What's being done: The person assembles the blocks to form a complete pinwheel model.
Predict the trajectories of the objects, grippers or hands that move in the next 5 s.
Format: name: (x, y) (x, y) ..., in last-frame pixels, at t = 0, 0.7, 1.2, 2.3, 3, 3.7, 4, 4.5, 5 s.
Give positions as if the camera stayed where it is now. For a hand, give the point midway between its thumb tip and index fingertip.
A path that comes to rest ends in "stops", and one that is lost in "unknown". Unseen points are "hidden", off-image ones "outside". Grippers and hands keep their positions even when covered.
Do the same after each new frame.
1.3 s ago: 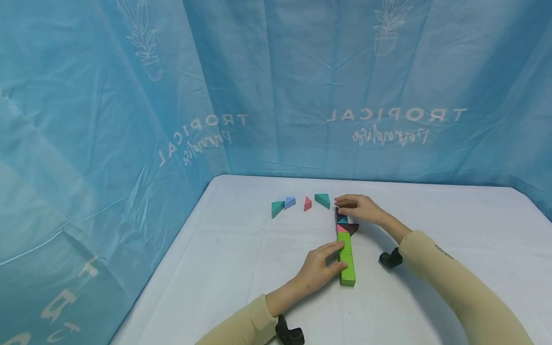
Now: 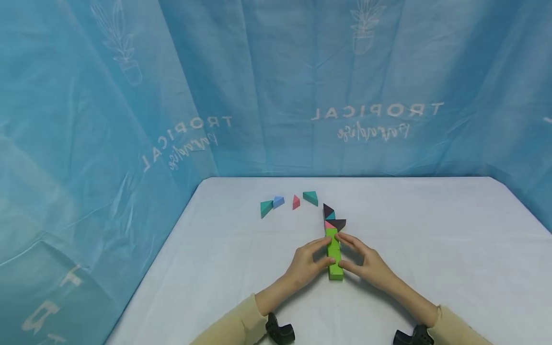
small pink triangular block: (296, 202) (296, 202) (296, 202) (295, 200) (299, 195) (316, 208) stops
left hand: (328, 248) (327, 248) (312, 212) (293, 196) (298, 191) (315, 204) (316, 207) (315, 207) (310, 206)

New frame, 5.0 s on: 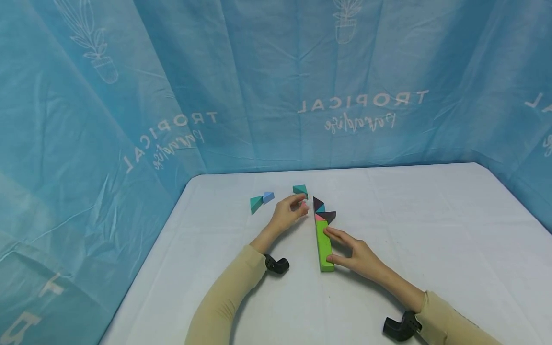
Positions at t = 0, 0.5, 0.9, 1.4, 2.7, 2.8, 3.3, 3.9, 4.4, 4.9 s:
left hand: (299, 200) (297, 204) (297, 208) (300, 211) (303, 204) (300, 201) (260, 181) (248, 198) stops

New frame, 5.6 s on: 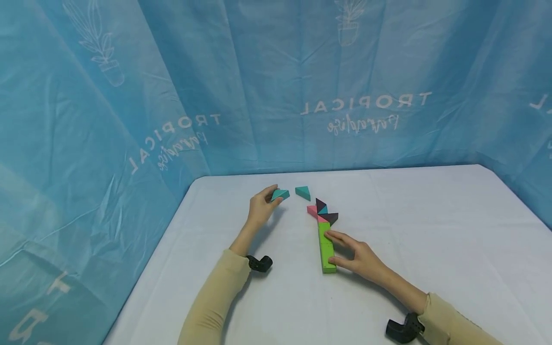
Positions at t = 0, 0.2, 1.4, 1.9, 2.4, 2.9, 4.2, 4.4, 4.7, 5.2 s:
teal triangular block: (279, 195) (288, 196) (298, 209) (300, 214) (302, 214) (304, 214) stops
left hand: (274, 192) (283, 193) (295, 204) (297, 209) (296, 209) (299, 209) (293, 199) (278, 189) (263, 187) (263, 196)

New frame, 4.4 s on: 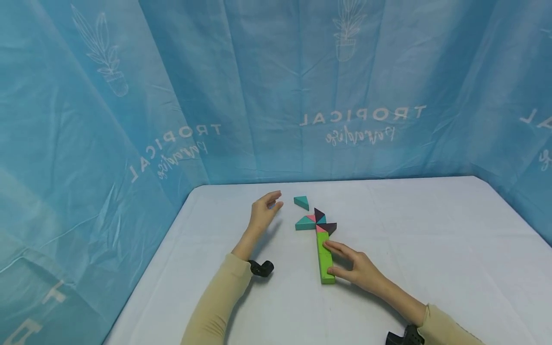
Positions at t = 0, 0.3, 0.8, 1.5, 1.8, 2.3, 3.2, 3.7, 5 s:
small light blue triangular block: (270, 207) (270, 207) (270, 206) (271, 206) (271, 205) (287, 197) (310, 221) (310, 233) (311, 229)
left hand: (276, 197) (262, 195) (262, 205) (264, 206) (264, 205) (279, 198) (302, 221) (302, 233) (304, 228)

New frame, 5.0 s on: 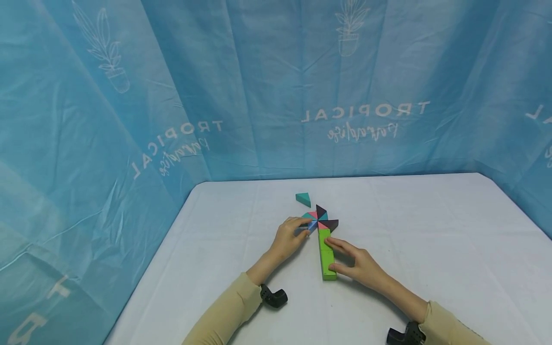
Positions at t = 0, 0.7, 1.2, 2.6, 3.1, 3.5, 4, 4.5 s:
teal triangular block: (304, 198) (304, 198) (304, 198) (294, 203) (294, 205) (290, 206) (285, 205) (285, 204)
left hand: (305, 225) (294, 195) (298, 195) (291, 196) (291, 199) (283, 202) stops

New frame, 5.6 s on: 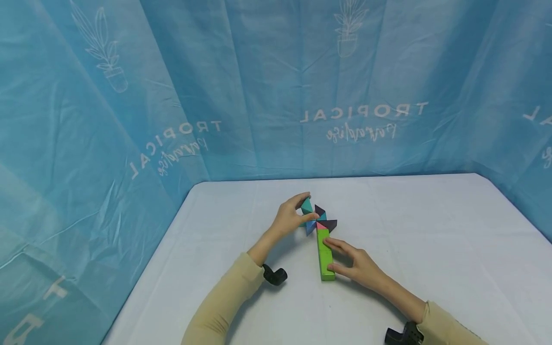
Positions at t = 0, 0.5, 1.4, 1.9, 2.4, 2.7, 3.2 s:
teal triangular block: (307, 206) (311, 222) (308, 243) (308, 244) (309, 246) (312, 243) (313, 238)
left hand: (308, 204) (312, 220) (310, 242) (308, 242) (303, 245) (303, 241) (304, 235)

